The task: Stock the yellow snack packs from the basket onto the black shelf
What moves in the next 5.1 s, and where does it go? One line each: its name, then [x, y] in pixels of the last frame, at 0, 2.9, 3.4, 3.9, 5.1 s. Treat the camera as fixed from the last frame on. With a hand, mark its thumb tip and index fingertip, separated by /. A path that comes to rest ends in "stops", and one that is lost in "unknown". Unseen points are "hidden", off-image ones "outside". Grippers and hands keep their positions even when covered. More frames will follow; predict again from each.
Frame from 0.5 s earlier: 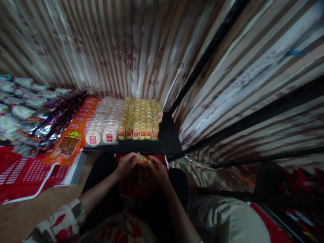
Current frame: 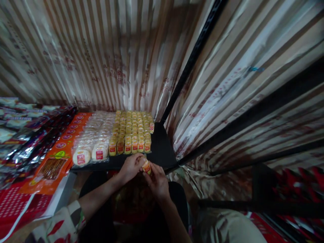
yellow snack pack with red label: [146, 166] [152, 130] stops
left hand: [146, 159]/[146, 158] [151, 180]/[154, 178] [120, 188]/[123, 187] [121, 191]/[120, 186] unknown
right hand: [145, 172]/[147, 162] [159, 139]/[160, 135] [126, 190]/[122, 189] [128, 191]/[124, 191] [130, 189]/[126, 188]

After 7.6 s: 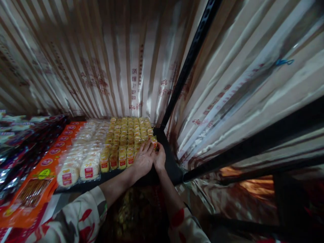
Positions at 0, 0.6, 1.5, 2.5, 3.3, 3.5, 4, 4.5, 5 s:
yellow snack pack with red label: hidden hidden hidden hidden [128, 203] [131, 200] [135, 197] [138, 195] [143, 194]
left hand: [152, 158]/[155, 150] [152, 158]/[155, 150] [144, 218]/[148, 212] unknown
right hand: [154, 148]/[155, 143] [154, 149]/[152, 142] [157, 155]/[159, 150] [121, 236]/[115, 232] [127, 212]/[126, 201] [131, 208]/[128, 200] [143, 197]/[141, 192] [149, 194]/[146, 183] [150, 195]/[148, 183]

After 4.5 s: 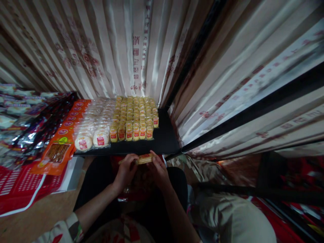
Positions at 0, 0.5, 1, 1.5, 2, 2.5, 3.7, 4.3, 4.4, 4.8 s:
yellow snack pack with red label: [144, 159] [148, 158] [155, 145] [159, 126] [156, 124] [155, 123] [154, 121] stops
left hand: [135, 164]/[139, 160] [139, 162]/[143, 159] [151, 143]/[157, 138] [155, 144]/[158, 140] [155, 143]/[157, 137] [154, 145]/[155, 141] [163, 133]/[161, 127] [161, 134]/[159, 128] [160, 133]/[159, 128] [159, 135]/[157, 131]
right hand: [153, 158]/[150, 151] [154, 158]/[152, 151] [155, 149]/[156, 142] [160, 129]/[161, 126] [157, 127]/[157, 123] [156, 126]/[157, 121] [158, 128]/[157, 124] [162, 110]/[155, 110] [163, 110]/[155, 109] [166, 113]/[160, 111]

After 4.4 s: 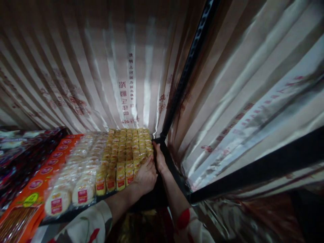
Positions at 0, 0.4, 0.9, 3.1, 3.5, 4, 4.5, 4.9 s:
yellow snack pack with red label: hidden hidden hidden hidden hidden hidden outside [139, 226]
left hand: [158, 174]/[155, 166] [156, 176]/[154, 170] [160, 214]/[161, 204] unknown
right hand: [157, 143]/[149, 142] [161, 148]/[155, 144] [174, 193]/[165, 190] unknown

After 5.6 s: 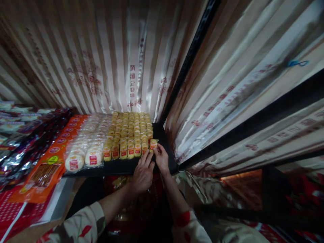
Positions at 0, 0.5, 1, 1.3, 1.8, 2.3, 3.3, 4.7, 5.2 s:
yellow snack pack with red label: [153, 145] [151, 142] [150, 142] [150, 142] [150, 142] [150, 142] [151, 138] stops
left hand: [150, 170]/[155, 165] [150, 168]/[151, 166] [146, 169]/[149, 166] [145, 168]/[149, 164] [146, 169]/[149, 164] [149, 169]/[152, 159] [154, 152]/[152, 152] [152, 153]/[152, 146] [153, 153]/[152, 146]
right hand: [155, 148]/[155, 144] [152, 145]/[153, 142] [150, 145]/[151, 143] [150, 145]/[152, 145] [151, 145]/[152, 145] [150, 145]/[153, 145] [158, 137]/[151, 136] [158, 125]/[151, 124] [156, 124]/[149, 123]

